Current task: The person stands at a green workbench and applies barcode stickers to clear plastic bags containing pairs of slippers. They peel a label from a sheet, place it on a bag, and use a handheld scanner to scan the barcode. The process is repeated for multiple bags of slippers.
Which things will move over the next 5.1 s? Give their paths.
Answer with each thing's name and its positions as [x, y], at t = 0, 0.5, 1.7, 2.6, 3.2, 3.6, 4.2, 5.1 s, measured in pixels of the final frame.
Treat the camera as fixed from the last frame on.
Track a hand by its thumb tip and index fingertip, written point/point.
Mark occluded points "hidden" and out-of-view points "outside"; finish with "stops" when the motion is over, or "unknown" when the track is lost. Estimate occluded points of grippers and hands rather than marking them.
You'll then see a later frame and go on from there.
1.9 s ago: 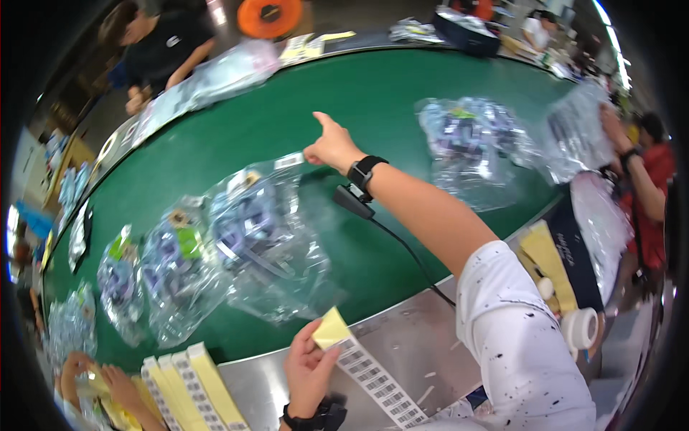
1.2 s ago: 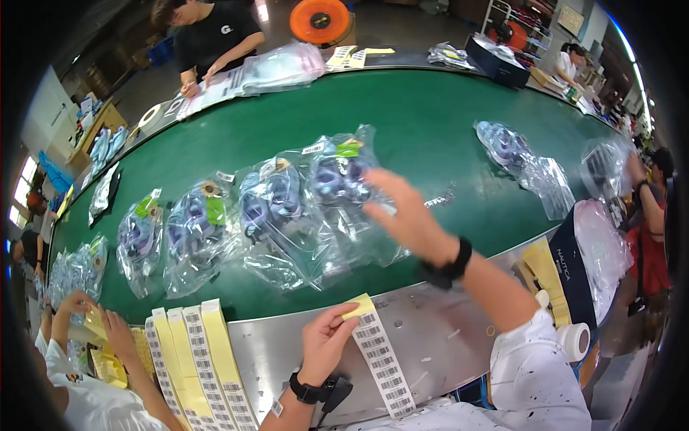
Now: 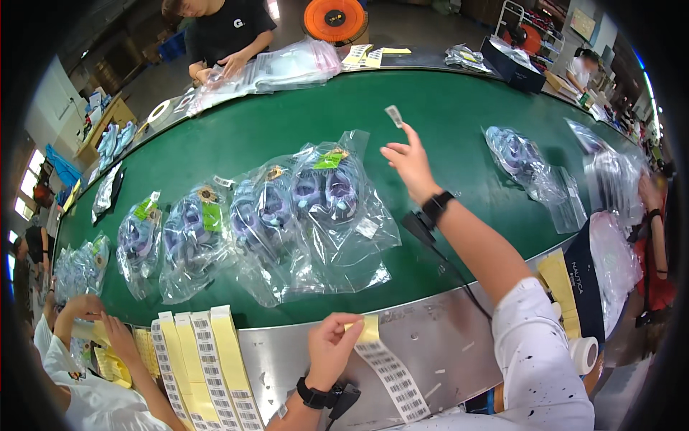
yellow strip of barcode labels: [390, 370] [389, 365] [390, 360] [410, 355] [414, 359] [421, 348] [424, 346] [428, 342]
clear bag of blue slippers: [527, 170] [527, 170] [527, 170] [527, 170] [527, 170] [527, 170] [402, 204] [307, 203]
white barcode sticker: [394, 115] [394, 139] hidden hidden hidden hidden hidden hidden
white barcode sticker: hidden hidden hidden hidden hidden [482, 133] [452, 134] [353, 143]
left hand: [359, 328]/[358, 317] [363, 318]/[365, 314] [371, 318]/[366, 303] [381, 316]/[381, 303] [391, 321]/[383, 302] [401, 320]/[392, 298] [401, 319]/[395, 300] [413, 318]/[402, 294]
right hand: [382, 150]/[401, 125] [386, 178]/[399, 150] [396, 154]/[398, 152] [407, 279]/[408, 266] [415, 322]/[417, 316] [469, 158]/[469, 145] [438, 156]/[442, 139] [446, 158]/[452, 148]

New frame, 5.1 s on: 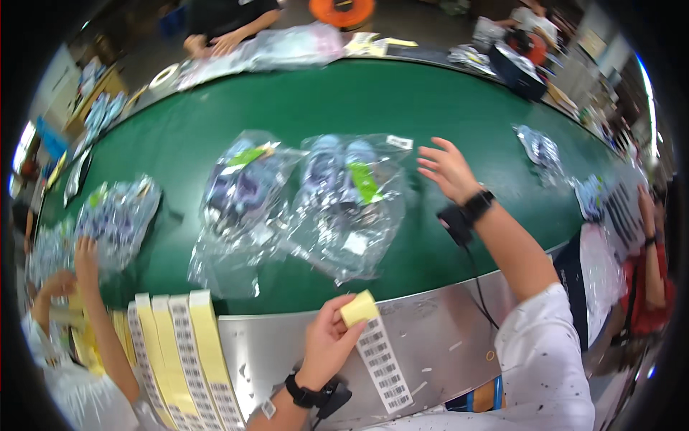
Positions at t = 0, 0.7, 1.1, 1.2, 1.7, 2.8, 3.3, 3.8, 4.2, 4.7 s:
yellow strip of barcode labels: [379, 353] [370, 350] [324, 318] [333, 318] [357, 354] [358, 368] [363, 359] [367, 367] [370, 361] [371, 358]
clear bag of blue slippers: [540, 153] [540, 153] [540, 153] [540, 152] [411, 181] [327, 208] stops
white barcode sticker: hidden hidden hidden hidden hidden hidden hidden hidden [402, 186] [351, 154]
left hand: [365, 324]/[355, 296] [348, 326]/[339, 301] [333, 348]/[325, 327] [339, 344]/[331, 321] [330, 328]/[320, 308] [353, 331]/[358, 322] [354, 338]/[349, 311] [352, 340]/[342, 313] [352, 338]/[340, 312] [353, 343]/[341, 317]
right hand: [423, 151]/[432, 141] [465, 147]/[466, 144] [527, 188]/[527, 189] [538, 191]/[537, 191] [349, 216]/[342, 204] [375, 329]/[373, 323] [376, 321]/[380, 316] [372, 322]/[378, 321] [405, 196]/[401, 199] [359, 155]/[354, 159]

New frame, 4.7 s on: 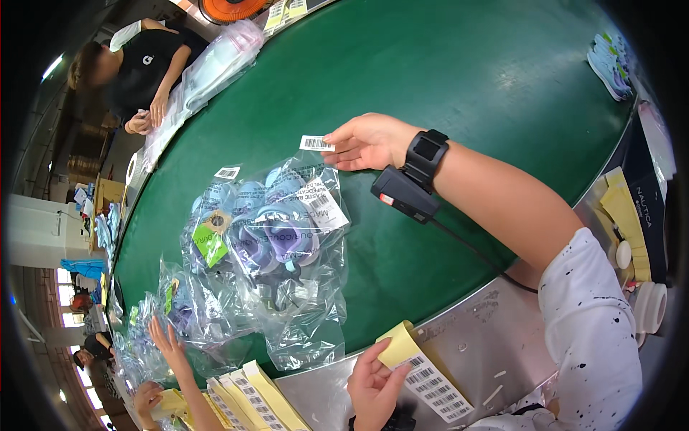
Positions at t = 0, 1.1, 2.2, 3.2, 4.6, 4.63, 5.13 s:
yellow strip of barcode labels: [425, 377] [428, 379] [415, 371] [409, 371] [321, 409] [319, 411] [309, 407]
white barcode sticker: [317, 143] [154, 261] stops
white barcode sticker: hidden hidden [366, 350] [403, 208] [386, 234] stops
left hand: [401, 366]/[381, 340] [413, 348]/[392, 317] [386, 354]/[369, 327] [378, 334]/[351, 314] [352, 404]/[318, 388] [349, 405]/[316, 389] [340, 401]/[306, 387]
right hand: [323, 140]/[323, 146] [257, 196]/[255, 178] [398, 334]/[393, 332] [435, 245]/[419, 205] [418, 273]/[404, 229] stops

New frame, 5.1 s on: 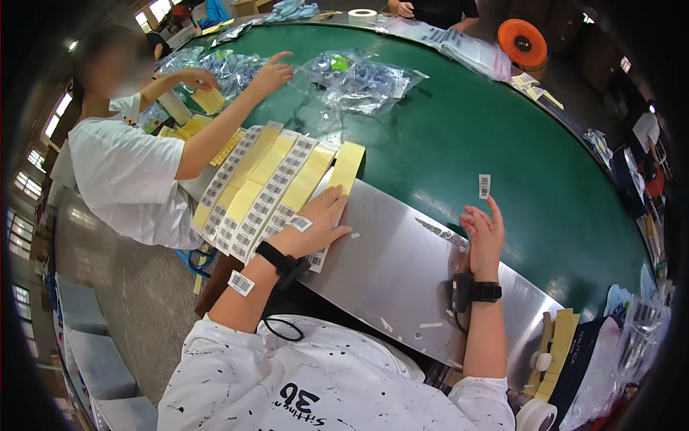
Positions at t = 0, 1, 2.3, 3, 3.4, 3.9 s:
yellow strip of barcode labels: [335, 205] [341, 215] [328, 236] [327, 196] stops
clear bag of blue slippers: hidden [583, 233] [583, 233] [566, 222] [503, 189] [448, 157]
white barcode sticker: [484, 186] [483, 187] [472, 179] [615, 206] [556, 175] [540, 136]
left hand: [346, 228]/[344, 197] [347, 206]/[333, 185] [321, 222]/[321, 189] [374, 185]/[381, 188] [377, 195]/[381, 196] [383, 200]/[387, 200]
right hand: [478, 212]/[486, 196] [476, 214]/[484, 198] [466, 208]/[474, 192] [589, 216]/[613, 215] [524, 181]/[546, 183] [527, 166]/[545, 147]

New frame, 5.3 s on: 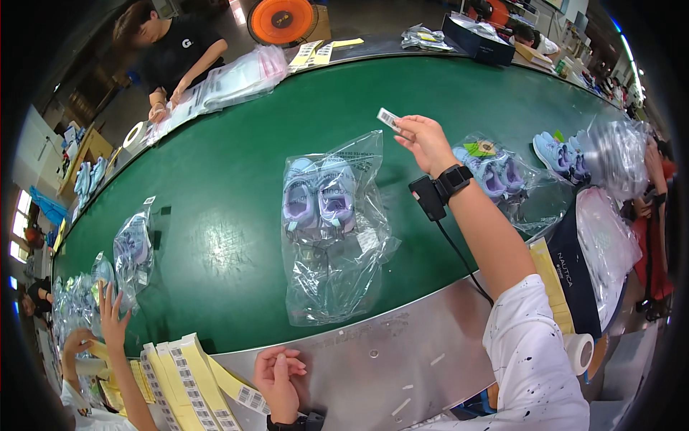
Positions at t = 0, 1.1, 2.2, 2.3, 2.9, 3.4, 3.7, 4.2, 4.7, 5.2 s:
yellow strip of barcode labels: [237, 388] [237, 388] [237, 388] [237, 388] [266, 394] [290, 384] [299, 378] stops
clear bag of blue slippers: [506, 181] [506, 181] [321, 274] [314, 295] stops
white barcode sticker: [389, 119] [351, 145] [256, 210] stops
left hand: [279, 356]/[282, 350] [279, 354]/[281, 347] [291, 374]/[286, 357] [282, 384]/[277, 368] [238, 395]/[241, 381] [297, 388]/[262, 360] [296, 382]/[265, 356] [298, 380]/[263, 355] [297, 379]/[260, 353] [290, 381]/[264, 357]
right hand: [398, 118]/[400, 121] [353, 142]/[359, 142] [343, 261]/[328, 234] [324, 305]/[307, 281] outside/[299, 421] [345, 429]/[329, 416] [295, 377]/[290, 370] [290, 365]/[290, 363] [295, 371]/[297, 369] [285, 368]/[272, 361]

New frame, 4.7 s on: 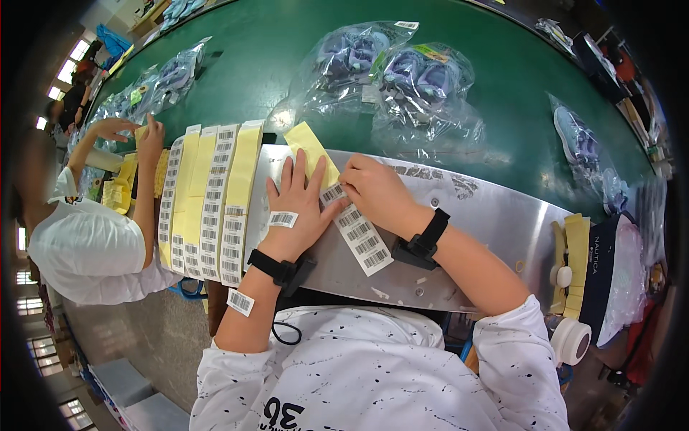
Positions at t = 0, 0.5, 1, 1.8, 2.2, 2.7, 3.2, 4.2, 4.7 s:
yellow strip of barcode labels: [342, 207] [341, 207] [368, 183] [384, 190] [333, 195] [332, 203] [339, 185] [346, 210] [357, 215]
white barcode sticker: hidden hidden hidden [381, 136] [520, 25] [456, 33] [441, 36] stops
left hand: [342, 202]/[322, 159] [334, 201]/[325, 164] [357, 161]/[360, 143] [378, 178]/[376, 150] [319, 165]/[317, 147] [312, 173]/[312, 154] [316, 177]/[304, 147] [326, 188]/[323, 168] [351, 201]/[342, 171]
right hand: [349, 188]/[351, 188] [342, 179]/[333, 168] [387, 151]/[384, 144] [400, 163]/[403, 156] [474, 63]/[471, 66] [422, 54]/[419, 58] [481, 65]/[486, 58] [356, 177]/[355, 168] [377, 184]/[381, 180]

